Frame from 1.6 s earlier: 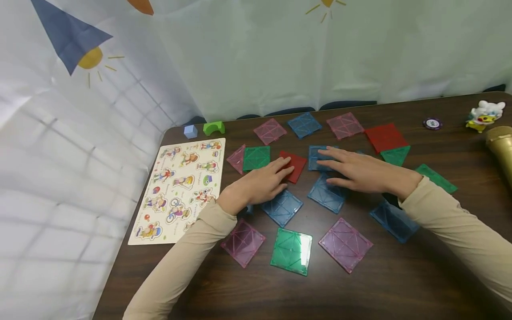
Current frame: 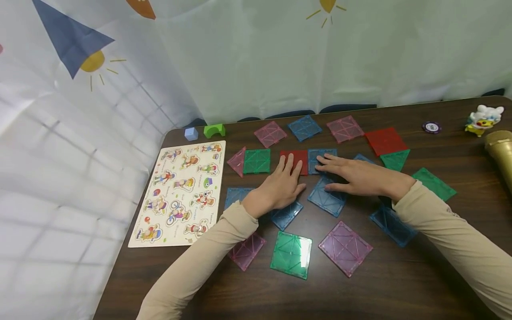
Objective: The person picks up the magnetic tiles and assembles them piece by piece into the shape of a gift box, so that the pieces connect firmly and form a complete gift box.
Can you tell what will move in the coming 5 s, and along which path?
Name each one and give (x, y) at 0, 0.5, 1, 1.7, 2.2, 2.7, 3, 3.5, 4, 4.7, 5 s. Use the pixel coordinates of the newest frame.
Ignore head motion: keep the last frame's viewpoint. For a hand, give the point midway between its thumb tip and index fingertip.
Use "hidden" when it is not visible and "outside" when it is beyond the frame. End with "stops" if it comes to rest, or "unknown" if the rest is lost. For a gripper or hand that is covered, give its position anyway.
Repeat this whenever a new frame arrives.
blue square magnetic tile: (284, 212) (284, 212) (283, 209) (288, 206) (289, 202) (297, 189) stops
green square magnetic tile: (291, 255) (291, 255) (291, 255) (291, 255) (291, 255) (291, 255) (291, 255) (291, 255) (292, 254) (295, 231) (295, 221)
left hand: (297, 172) (289, 189) (277, 212) (283, 209) (284, 205) (291, 190) (292, 190) (295, 200) (296, 261) (296, 231) (295, 222)
right hand: (315, 179) (323, 193) (315, 208) (319, 202) (316, 194) stops

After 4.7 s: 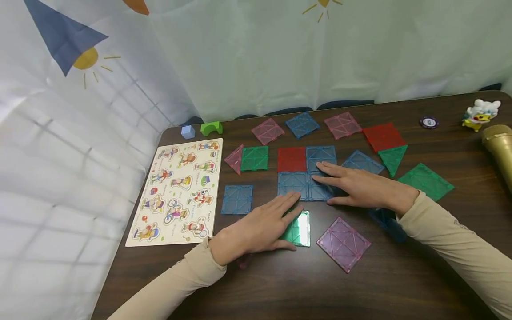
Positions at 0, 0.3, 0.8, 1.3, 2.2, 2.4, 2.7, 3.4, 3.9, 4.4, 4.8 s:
green square magnetic tile: (293, 228) (293, 217) stops
pink square magnetic tile: (344, 244) (344, 244) (344, 244) (343, 244) (332, 228) (329, 223) stops
blue square magnetic tile: (362, 164) (362, 164) (362, 164) (362, 164) (362, 164) (362, 164) (362, 164) (359, 167) (353, 159) stops
left hand: (295, 229) (293, 220) (293, 218) unknown
right hand: (314, 191) (315, 191) (314, 192) (323, 248) (320, 235) (315, 230) (314, 224) (350, 174) (342, 167) (337, 172) (335, 173)

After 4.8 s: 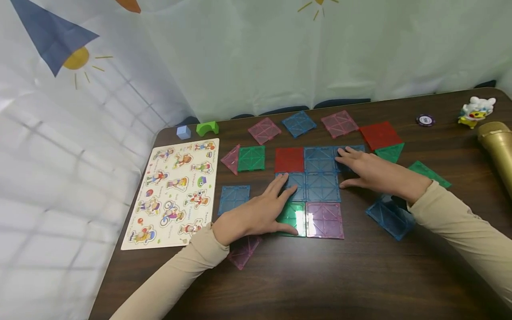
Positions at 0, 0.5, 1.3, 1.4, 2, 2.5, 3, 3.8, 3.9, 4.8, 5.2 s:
blue square magnetic tile: (393, 216) (393, 216) (393, 216) (393, 216) (384, 211) (358, 189) (357, 187) (359, 190) (359, 190) (359, 190) (363, 195)
blue square magnetic tile: (234, 199) (234, 199) (234, 199) (234, 199) (234, 199) (234, 199) (234, 199) (234, 199) (234, 201) (255, 191) (261, 182)
right hand: (333, 172) (332, 172) (349, 186) (362, 197) (370, 219) (342, 198) (339, 196) (343, 200) (342, 200) (344, 201) (348, 205)

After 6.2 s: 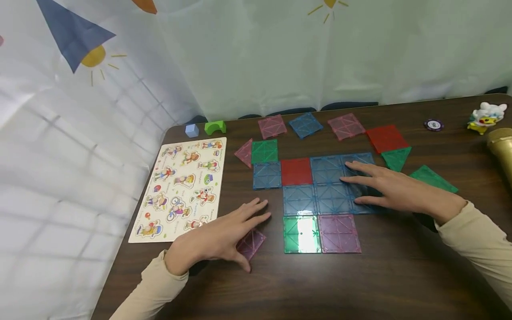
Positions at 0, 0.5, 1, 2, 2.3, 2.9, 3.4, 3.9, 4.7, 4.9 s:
pink square magnetic tile: (245, 242) (255, 230) (268, 207) (268, 203) stops
left hand: (254, 239) (253, 231) (268, 209) (269, 176) (256, 162) (252, 165) (251, 167) (251, 167) (276, 186) (286, 199)

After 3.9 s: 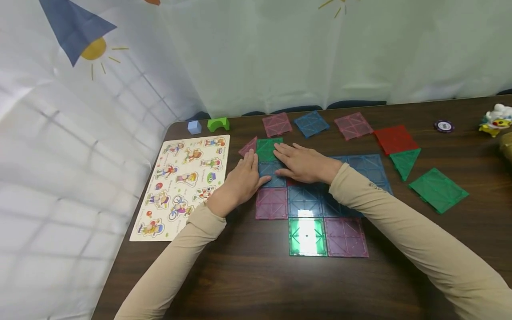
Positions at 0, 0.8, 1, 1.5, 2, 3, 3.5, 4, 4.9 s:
green square magnetic tile: (270, 149) (275, 149) (275, 149) (279, 145) (300, 148) stops
pink square magnetic tile: (277, 124) (277, 124) (277, 124) (278, 124) (299, 126) (304, 126) stops
blue square magnetic tile: (311, 124) (311, 124) (311, 124) (311, 124) (311, 124) (328, 124) (328, 123) (331, 120) (330, 147)
pink square magnetic tile: (354, 126) (354, 126) (354, 126) (354, 126) (354, 126) (354, 126) (356, 121) (361, 119) (361, 143)
left hand: (255, 166) (281, 186) (292, 200) unknown
right hand: (267, 162) (275, 163) (276, 161) (280, 156) (302, 159) (326, 140) (320, 137) (323, 137) (341, 158)

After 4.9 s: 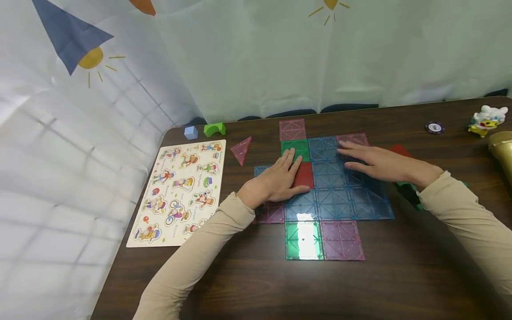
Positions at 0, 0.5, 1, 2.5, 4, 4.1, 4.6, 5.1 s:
pink square magnetic tile: (353, 145) (352, 144) (350, 139) (353, 127) stops
left hand: (299, 171) (322, 175) (323, 174) (360, 208) (318, 180) (311, 180) (267, 202) (278, 199)
right hand: (335, 160) (345, 157) (341, 149) (341, 135) (335, 148) (346, 159) (362, 196) (353, 202)

